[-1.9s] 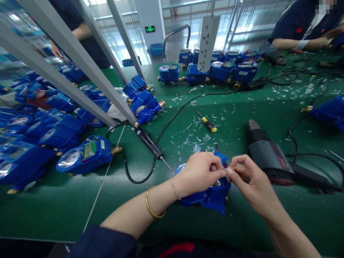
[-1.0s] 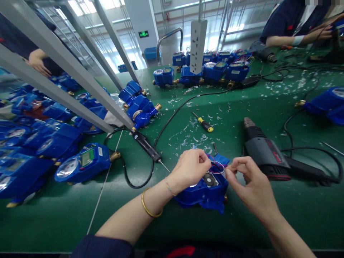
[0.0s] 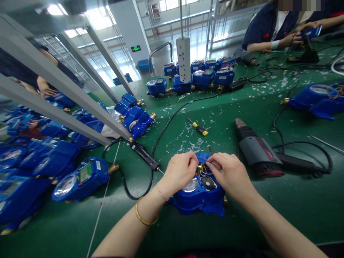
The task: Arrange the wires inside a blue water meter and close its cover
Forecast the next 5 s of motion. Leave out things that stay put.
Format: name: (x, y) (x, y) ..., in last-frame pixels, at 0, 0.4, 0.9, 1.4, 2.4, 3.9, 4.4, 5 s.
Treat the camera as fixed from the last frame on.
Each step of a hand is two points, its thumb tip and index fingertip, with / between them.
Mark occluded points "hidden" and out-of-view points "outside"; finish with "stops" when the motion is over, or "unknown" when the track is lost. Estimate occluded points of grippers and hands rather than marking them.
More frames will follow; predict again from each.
bundle of colored wires: (203, 169) (206, 171) (208, 175) (210, 178) (209, 172) (205, 171) (204, 172) (203, 175)
left hand: (194, 161)/(198, 168) (210, 167)/(210, 171) (210, 160)/(210, 172) (217, 166)/(216, 174) (199, 167)/(199, 172) (205, 159)/(202, 164) (198, 155)/(199, 161) (204, 157)/(202, 161)
right hand: (209, 163)/(208, 165) (211, 162)/(211, 166) (213, 167)/(212, 171) (217, 171)/(218, 175) (223, 170)/(224, 173) (205, 174)/(214, 182) (208, 185)/(217, 193) (204, 168)/(208, 169)

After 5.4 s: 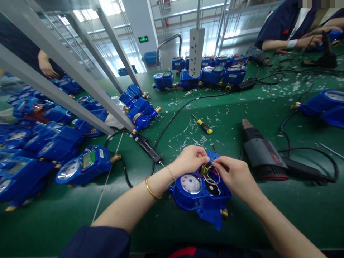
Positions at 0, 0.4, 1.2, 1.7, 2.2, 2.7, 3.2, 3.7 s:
left hand: (209, 160)/(206, 164) (210, 161)/(209, 165) (210, 155)/(207, 160) (209, 152)/(206, 156) (212, 159)/(210, 161) (209, 155)/(208, 157) (208, 155)/(205, 157) (202, 161)/(200, 164)
right hand: (213, 163)/(213, 169) (214, 161)/(214, 166) (213, 156)/(214, 166) (211, 157)/(211, 166) (213, 162)/(209, 165) (211, 157)/(210, 164) (210, 156)/(209, 161) (207, 159)/(208, 163)

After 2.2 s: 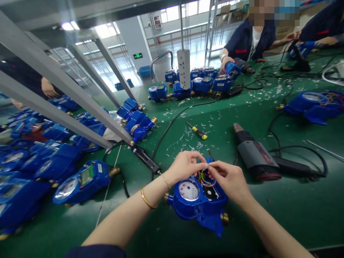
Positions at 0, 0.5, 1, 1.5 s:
left hand: (208, 164)/(206, 167) (205, 161)/(204, 163) (204, 161)/(201, 163) (199, 167)/(198, 170)

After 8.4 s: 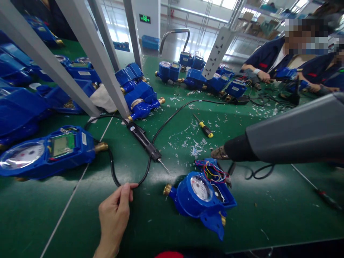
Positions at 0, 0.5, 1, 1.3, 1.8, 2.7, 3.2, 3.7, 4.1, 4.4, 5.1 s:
gray and black heat gun: hidden hidden (278, 189) (246, 175) (258, 175) stops
left hand: (129, 186)/(136, 187) (123, 189)/(129, 187) (186, 157)/(186, 157) (207, 156)/(204, 159) (215, 159)/(215, 162) (216, 161)/(210, 163) (205, 148)/(204, 153) (207, 152)/(206, 159) (207, 166)/(203, 168) (208, 165)/(207, 163) (200, 148)/(204, 149)

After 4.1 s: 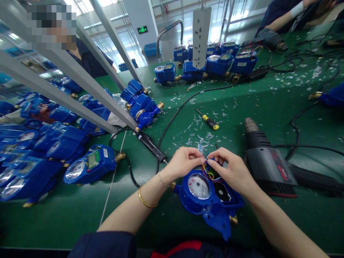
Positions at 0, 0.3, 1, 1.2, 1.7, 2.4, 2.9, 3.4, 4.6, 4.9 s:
left hand: (206, 162)/(204, 164) (207, 162)/(205, 160) (195, 146)/(199, 146) (209, 163)/(204, 163) (200, 149)/(200, 158) (209, 162)/(209, 162) (197, 154)/(195, 160) (210, 161)/(211, 163) (210, 168)/(204, 171) (206, 164)/(203, 165)
right hand: (209, 159)/(208, 161) (209, 158)/(208, 163) (209, 158)/(209, 163) (209, 158)/(209, 164) (208, 160)/(208, 163) (214, 159)/(212, 161) (214, 158)/(214, 163) (215, 163)/(211, 156) (216, 165)/(211, 162) (217, 166)/(211, 161)

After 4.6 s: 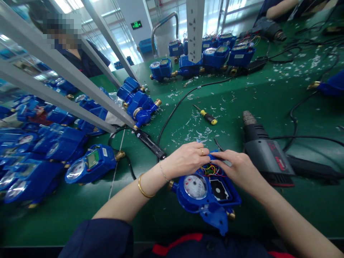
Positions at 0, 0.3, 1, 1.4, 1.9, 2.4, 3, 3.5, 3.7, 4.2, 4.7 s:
left hand: (208, 162)/(203, 165) (204, 158)/(202, 160) (195, 153)/(193, 159) (185, 141)/(180, 156) (205, 156)/(200, 158) (202, 163)/(205, 167) (213, 163)/(207, 168) (208, 164)/(210, 166) (209, 164)/(211, 168) (214, 165)/(214, 169) (217, 165)/(216, 168)
right hand: (215, 160)/(210, 156) (215, 160)/(210, 155) (216, 161)/(213, 157) (218, 161)/(215, 159) (203, 159)/(202, 163) (207, 161)/(206, 165) (211, 162)/(209, 166) (212, 161)/(211, 165) (213, 161)/(212, 166) (215, 163)/(213, 167) (217, 163)/(215, 166)

